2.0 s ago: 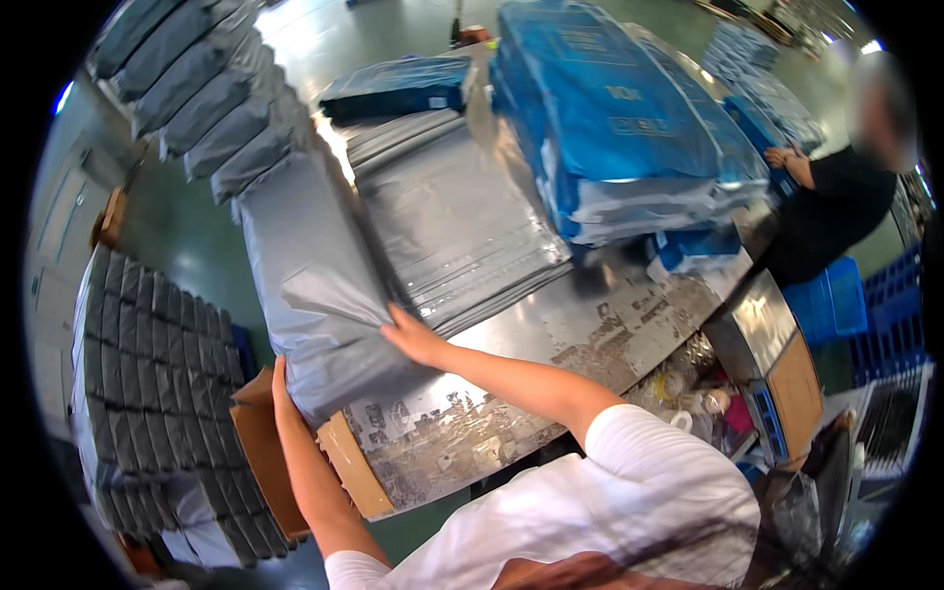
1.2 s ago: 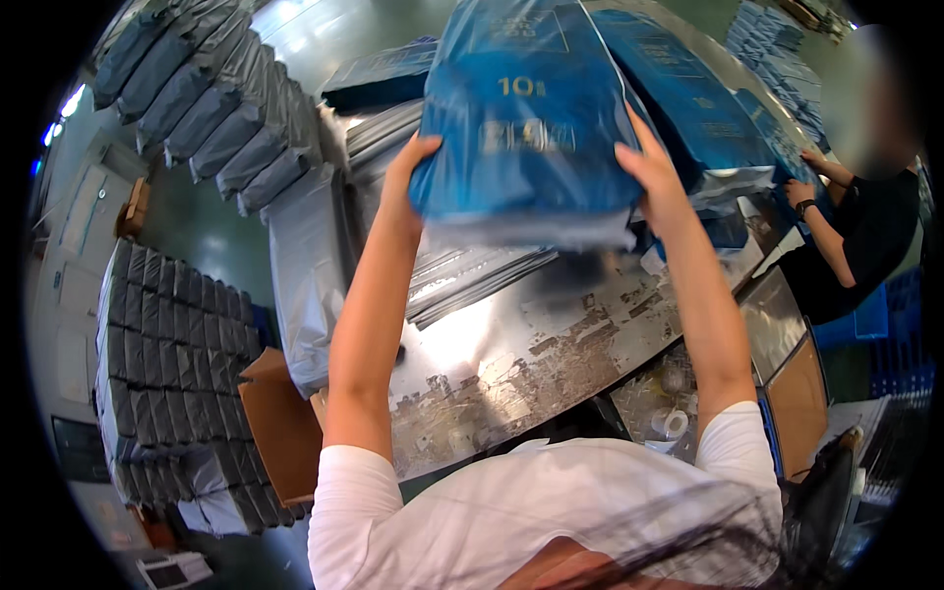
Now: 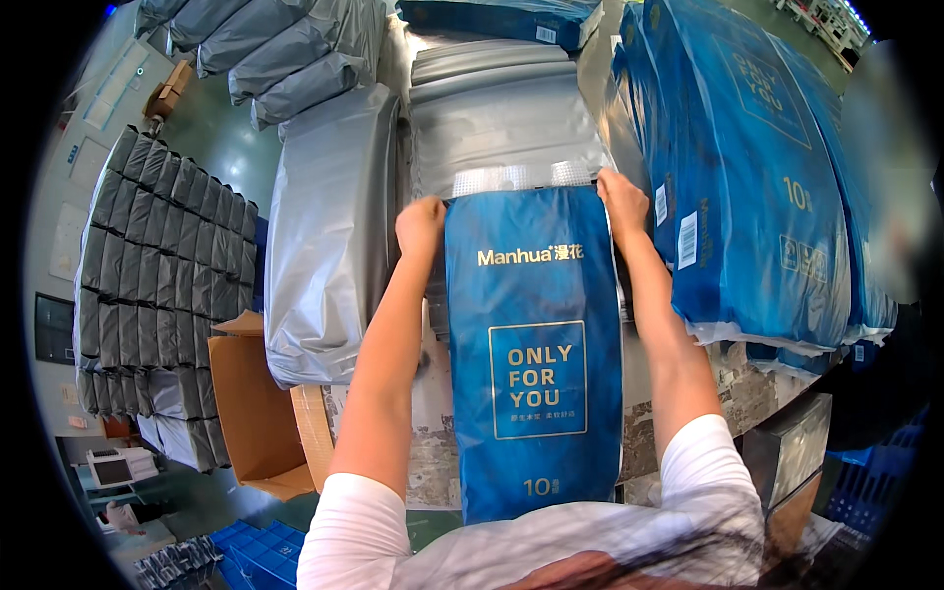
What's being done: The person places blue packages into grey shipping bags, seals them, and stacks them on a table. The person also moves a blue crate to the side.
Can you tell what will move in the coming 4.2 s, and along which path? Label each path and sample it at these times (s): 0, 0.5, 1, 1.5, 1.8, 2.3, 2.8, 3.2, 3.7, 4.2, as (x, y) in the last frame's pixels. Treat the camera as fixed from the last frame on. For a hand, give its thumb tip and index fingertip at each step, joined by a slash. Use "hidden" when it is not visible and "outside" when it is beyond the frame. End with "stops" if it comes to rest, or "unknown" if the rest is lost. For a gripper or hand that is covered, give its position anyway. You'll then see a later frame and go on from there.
grey shipping bag: (504, 136) (515, 161) (541, 331) (542, 272) (534, 291) (542, 279) (539, 286) (527, 282) (502, 292) (296, 240)
left hand: (439, 213)/(439, 215) (445, 269)/(443, 270) (466, 506)/(462, 503) (472, 449)/(466, 447) (472, 444)/(467, 447) (454, 446)/(462, 450) (441, 430)/(450, 425) (433, 389)/(431, 406) (410, 388)/(410, 345) (235, 330)/(233, 319)
right hand: (607, 189)/(604, 188) (600, 257)/(602, 260) (621, 477)/(622, 470) (633, 442)/(642, 448) (554, 465)/(561, 459) (642, 499)/(642, 498) (650, 407)/(646, 403) (620, 382)/(625, 394) (591, 387)/(585, 345) (352, 349)/(373, 303)

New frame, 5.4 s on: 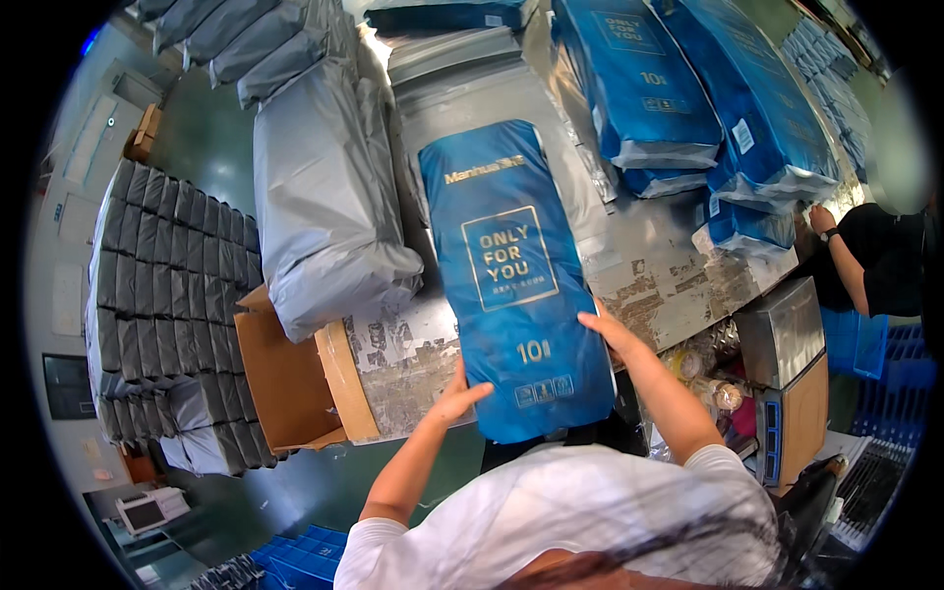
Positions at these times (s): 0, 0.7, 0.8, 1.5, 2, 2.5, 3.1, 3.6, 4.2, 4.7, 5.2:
blue Manhua package: (513, 277) (560, 376) (561, 375) (555, 367) (553, 356) (547, 422) hidden hidden hidden hidden hidden
grey shipping bag: (472, 106) (480, 159) (489, 155) (492, 152) (496, 169) (525, 290) (507, 223) (523, 228) (513, 248) (521, 244) (519, 253)
left hand: (491, 386)/(475, 346) (464, 275)/(466, 268) (465, 266)/(467, 262) (453, 240)/(452, 238) (467, 296)/(464, 294) (483, 425)/(474, 425) (484, 350)/(479, 343) (492, 395)/(487, 406) (494, 407)/(496, 414) (475, 413)/(478, 410) (462, 389)/(463, 384)
right hand: (587, 316)/(583, 287) (623, 444)/(612, 408) (624, 448)/(615, 409) (602, 213)/(599, 201) (599, 258)/(604, 258) (604, 409)/(603, 404) (602, 316)/(597, 309) (597, 380)/(597, 377) (537, 386)/(538, 375) (674, 416)/(671, 407) (636, 341)/(636, 341)

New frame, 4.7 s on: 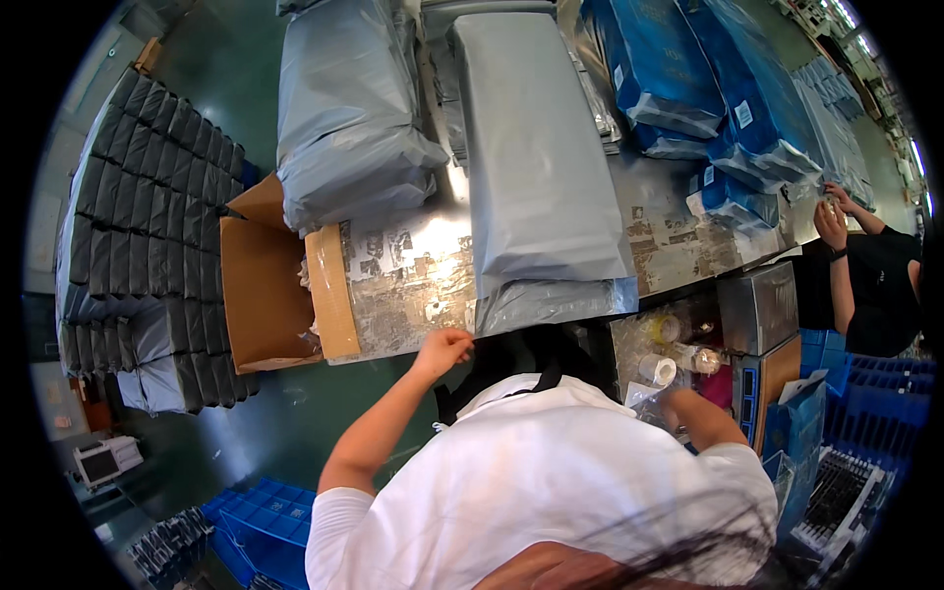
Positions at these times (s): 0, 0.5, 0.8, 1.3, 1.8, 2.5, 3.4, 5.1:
grey shipping bag: (538, 162) (525, 173) (514, 196) (529, 188) (312, 82) (332, 85) stops
blue Manhua package: (755, 88) (755, 88) (755, 88) (755, 88) (755, 88) (755, 88) (734, 83) (702, 125)
left hand: (465, 336)/(469, 333) (461, 301)/(462, 295) (453, 303)/(450, 325) (492, 263)/(476, 234) (234, 132)/(258, 124) (492, 93)/(498, 86) (666, 151)/(670, 151) (688, 104)/(682, 110)
right hand: (656, 370)/(653, 362) (634, 272)/(634, 273) (609, 290)/(615, 306) (617, 256)/(599, 243) (394, 70)/(402, 53) (544, 157)/(538, 142) (832, 179)/(818, 173) (795, 171)/(777, 151)

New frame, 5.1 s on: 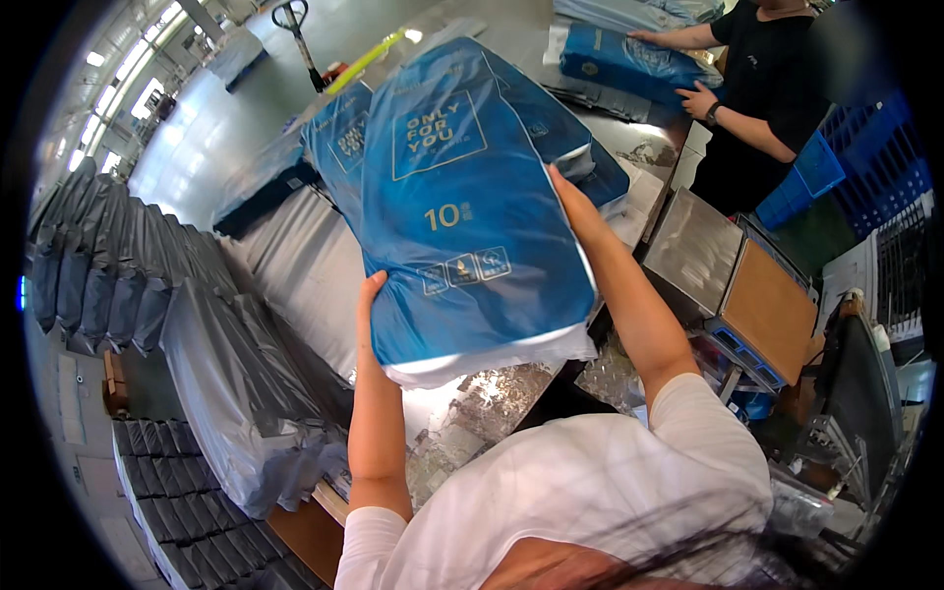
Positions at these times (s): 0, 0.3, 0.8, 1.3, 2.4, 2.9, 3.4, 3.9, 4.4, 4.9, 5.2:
blue Manhua package: (460, 206) (455, 202) (456, 196) (380, 337) (465, 385) (468, 397) hidden hidden hidden hidden hidden
grey shipping bag: (307, 280) (307, 280) (307, 280) (307, 280) (304, 293) (318, 297) (399, 371) (360, 341) (356, 352) (367, 350) (359, 355)
left hand: (386, 272)/(408, 253) (376, 254)/(385, 233) (395, 249)/(402, 238) (401, 459)/(353, 425) (326, 357)/(325, 355) (346, 382)/(342, 379) (483, 499)/(480, 497) (438, 463)/(443, 473) (441, 471)/(448, 469) (441, 475)/(449, 475) (405, 476)/(403, 460)
right hand: (552, 166)/(522, 166) (567, 353)/(558, 330) (607, 242)/(581, 249) (482, 388)/(470, 354) (388, 273)/(379, 266) (418, 283)/(416, 280) (561, 413)/(560, 407) (552, 404)/(563, 397) (467, 423)/(467, 423) (569, 421)/(573, 418) (533, 369)/(508, 370)

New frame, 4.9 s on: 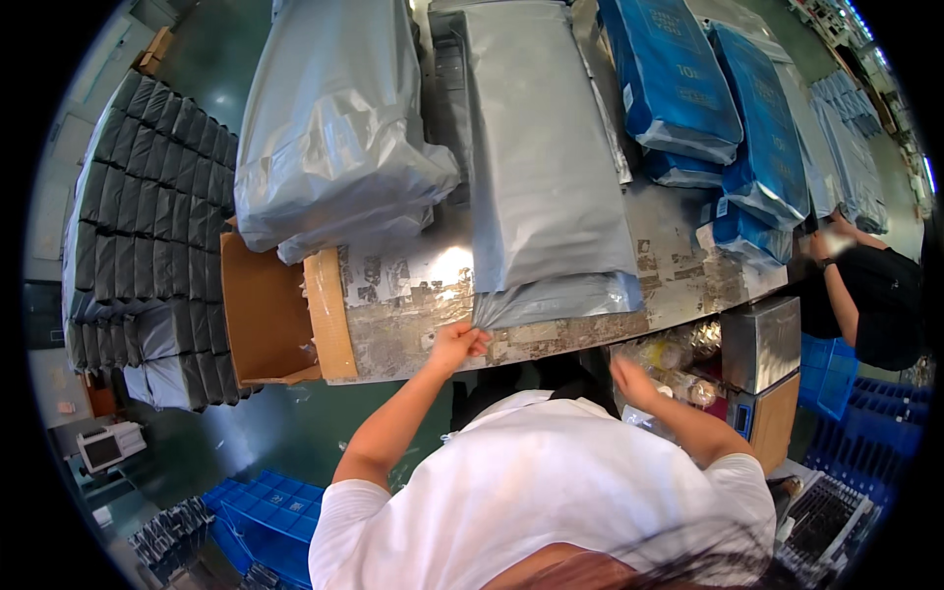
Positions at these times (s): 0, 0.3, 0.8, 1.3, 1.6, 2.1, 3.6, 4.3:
grey shipping bag: (546, 165) (549, 163) (544, 192) (540, 197) (562, 183) (302, 56) (496, 41) (496, 41)
blue Manhua package: (671, 71) (671, 71) (671, 71) (671, 71) (671, 71) (671, 71) (660, 83) (649, 82)
left hand: (478, 331)/(485, 336) (457, 306)/(476, 290) (453, 317)/(454, 331) (471, 275)/(471, 268) (514, 307)/(478, 242) (178, 117)/(204, 107) (651, 87)/(643, 96) (638, 121)/(644, 135)
right hand: (619, 377)/(622, 377) (655, 315)/(639, 297) (639, 299)/(645, 317) (608, 275)/(596, 272) (650, 304)/(643, 263) (350, 28)/(391, 3) (755, 170)/(737, 164) (759, 157)/(728, 159)

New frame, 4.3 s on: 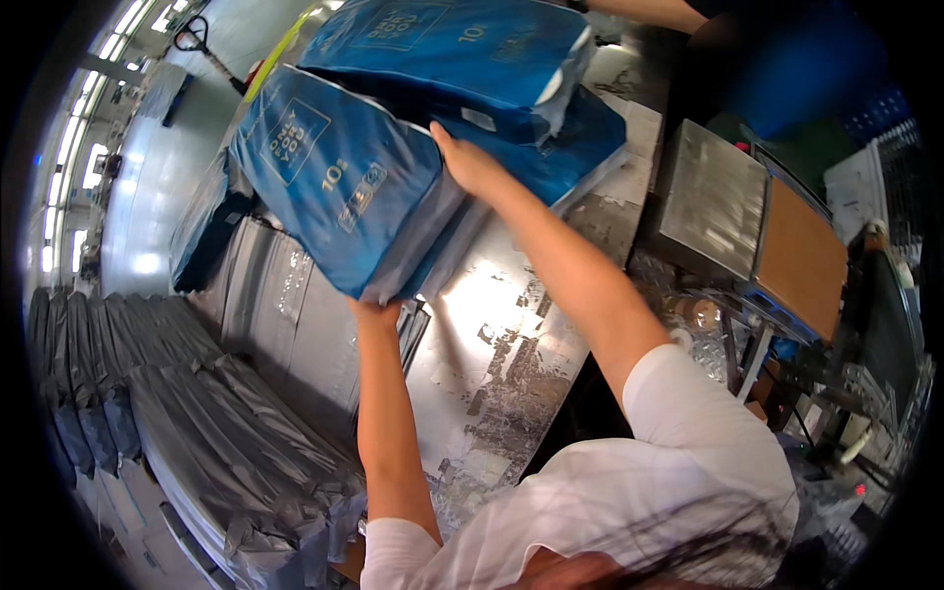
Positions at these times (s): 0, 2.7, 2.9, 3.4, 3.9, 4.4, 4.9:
blue Manhua package: (342, 177) outside outside outside outside outside outside
right hand: (441, 124)/(441, 154) outside outside outside outside outside outside

